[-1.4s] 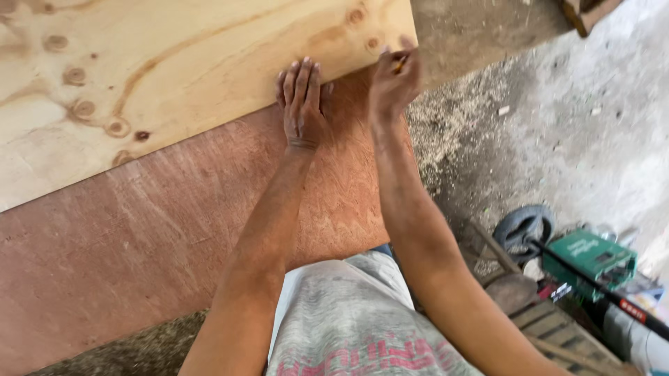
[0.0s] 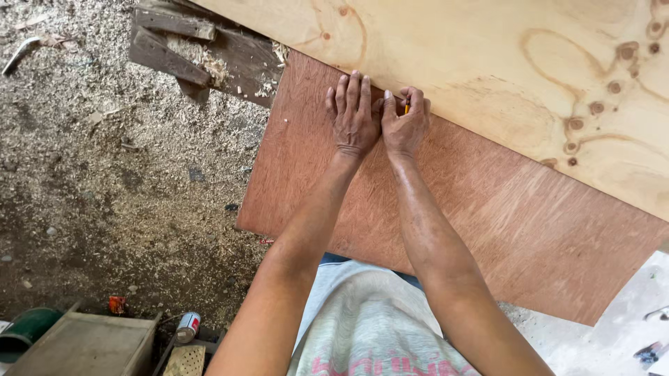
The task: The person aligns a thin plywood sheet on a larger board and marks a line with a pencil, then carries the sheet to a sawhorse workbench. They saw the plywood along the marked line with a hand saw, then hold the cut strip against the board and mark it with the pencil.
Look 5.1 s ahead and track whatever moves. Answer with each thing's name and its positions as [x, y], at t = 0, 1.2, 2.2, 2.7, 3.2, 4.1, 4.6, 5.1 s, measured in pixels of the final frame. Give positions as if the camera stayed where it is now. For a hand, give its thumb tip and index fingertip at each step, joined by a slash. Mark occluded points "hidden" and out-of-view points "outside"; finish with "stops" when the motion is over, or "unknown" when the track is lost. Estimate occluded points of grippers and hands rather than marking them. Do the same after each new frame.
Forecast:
pale knotty plywood sheet: [491, 68] [486, 67] [481, 67] [480, 68] [477, 63] [475, 65] [471, 70] [458, 78]
yellow pencil: [407, 108] [391, 104] [391, 105] [370, 106] [317, 76] [330, 75] [336, 74] [322, 77]
left hand: [379, 98]/[363, 76] [323, 75]/[314, 69] [281, 44]/[281, 52] [306, 61]/[295, 50] [366, 114]/[351, 83] [391, 119]/[373, 84] [380, 116]/[374, 96] [380, 61]/[349, 20]
right hand: [387, 90]/[402, 88] [371, 84]/[384, 74] [369, 84]/[385, 72] [385, 78]/[375, 75] [306, 74]/[305, 56] [299, 68]/[298, 53] [329, 69]/[327, 59] [340, 114]/[339, 109]

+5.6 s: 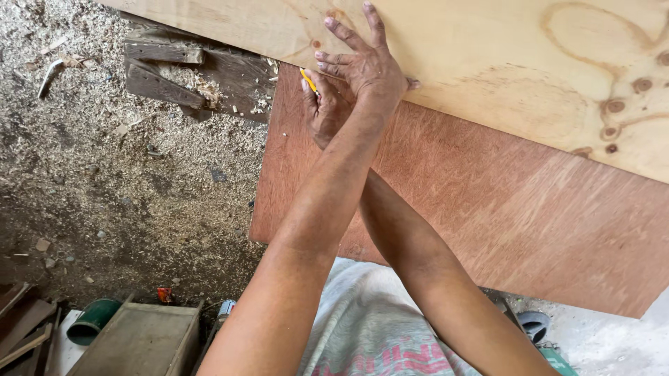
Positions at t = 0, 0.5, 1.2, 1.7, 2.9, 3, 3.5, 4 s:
pale knotty plywood sheet: [460, 57] [433, 68] [432, 69] [437, 71] [441, 70] [441, 73] [428, 65] [473, 55]
yellow pencil: [309, 81] [338, 91] [343, 96] [321, 84] [464, 129] [467, 131] [523, 147] [579, 173]
left hand: [418, 84]/[366, 4] [394, 67]/[403, 15] [401, 76]/[429, 24] [429, 98]/[443, 23] [456, 79]/[492, 49] [458, 88]/[486, 54] [497, 97]/[521, 63] [559, 132]/[557, 115]
right hand: [303, 83]/[305, 68] [325, 88]/[327, 78] [342, 86]/[338, 83] [318, 75]/[321, 67] [462, 120]/[462, 122] [466, 122]/[466, 124] [520, 140]/[519, 143] [586, 167]/[586, 160]

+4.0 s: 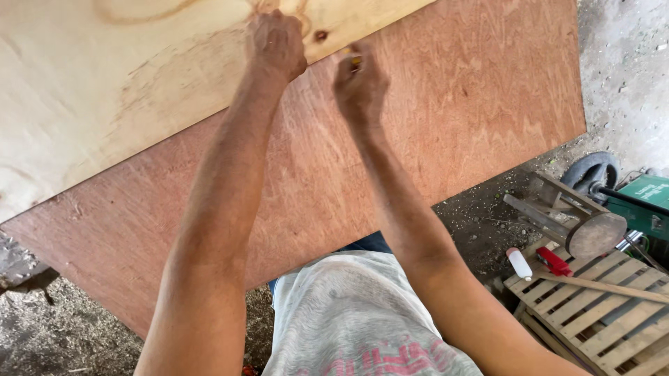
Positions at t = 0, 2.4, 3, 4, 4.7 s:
pale knotty plywood sheet: [146, 68] [133, 86] [104, 126] [143, 89] [118, 84]
yellow pencil: [354, 61] hidden hidden [251, 160] [203, 206]
right hand: [350, 51]/[350, 43] [374, 34]/[379, 25] [234, 112]/[238, 108] [239, 104]/[234, 113] [236, 39]/[239, 21]

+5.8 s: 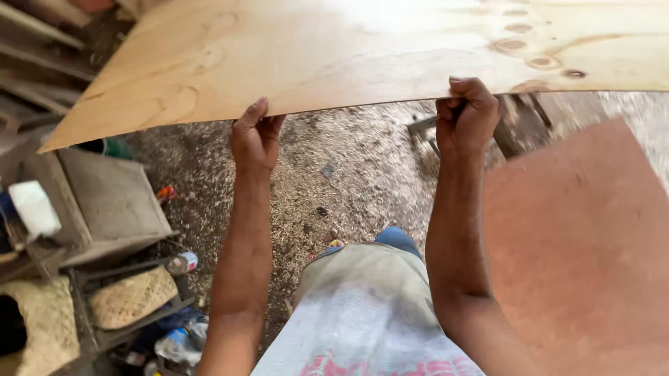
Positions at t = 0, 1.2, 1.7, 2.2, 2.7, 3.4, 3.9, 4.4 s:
pale knotty plywood sheet: [355, 54] outside outside outside outside outside outside hidden
left hand: [258, 100]/[262, 99] outside outside outside outside outside outside [317, 68]/[312, 67]
right hand: [461, 81]/[467, 98] outside outside outside outside outside outside [314, 54]/[313, 63]

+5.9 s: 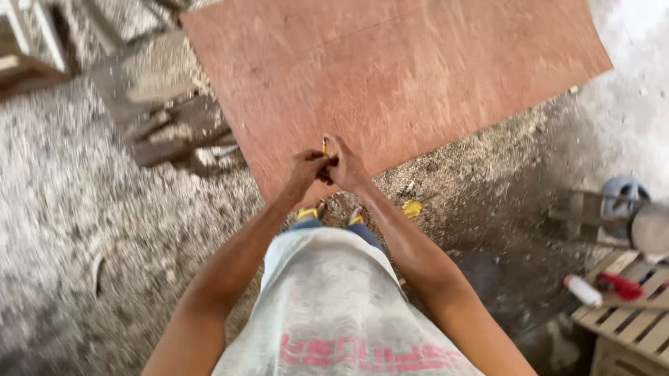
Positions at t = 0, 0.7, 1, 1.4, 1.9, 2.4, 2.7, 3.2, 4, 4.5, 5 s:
yellow pencil: [325, 148] [187, 95] outside outside outside hidden hidden hidden hidden hidden hidden
left hand: [326, 158]/[330, 160] [201, 101]/[196, 101] outside outside outside [281, 123]/[279, 121] [382, 146]/[378, 142] [455, 129]/[450, 126] [502, 80]/[490, 80] [481, 83]/[459, 93] [524, 65]/[493, 70]
right hand: [325, 167]/[327, 138] [229, 118]/[241, 105] [196, 64]/[202, 34] [172, 44]/[177, 28] [156, 36]/[160, 26] [273, 71]/[280, 67] [388, 134]/[392, 130] [460, 124]/[454, 142] [533, 80]/[526, 91] [549, 53]/[553, 64] outside

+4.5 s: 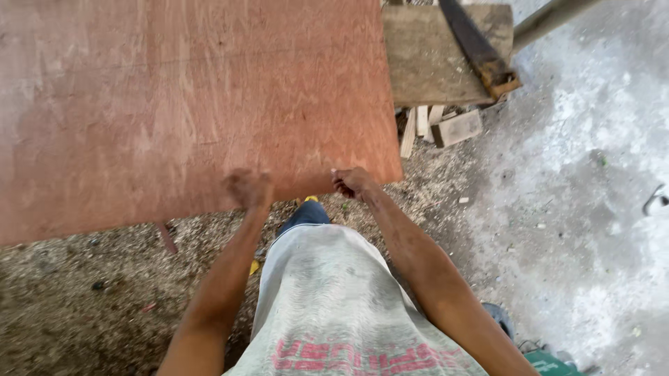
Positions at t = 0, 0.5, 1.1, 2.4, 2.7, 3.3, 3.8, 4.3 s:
reddish plywood board: [193, 104] [193, 104] [193, 104] [253, 82] [240, 80] [231, 100] [174, 120] [213, 132]
hand saw with wooden handle: [476, 47] [476, 47] outside outside outside outside outside [152, 271]
left hand: [259, 171]/[235, 173] [324, 166]/[291, 160] [351, 158]/[316, 166] [143, 226]/[140, 240] [96, 233]/[72, 256] [92, 268]/[99, 274] [208, 299]/[219, 307] [291, 232]/[307, 233]
right hand: [326, 166]/[328, 178] [408, 108]/[432, 97] [470, 93]/[494, 65] [243, 137]/[233, 119] [184, 174]/[167, 160] [184, 189]/[164, 181] [162, 221]/[144, 221] [246, 195]/[232, 191]

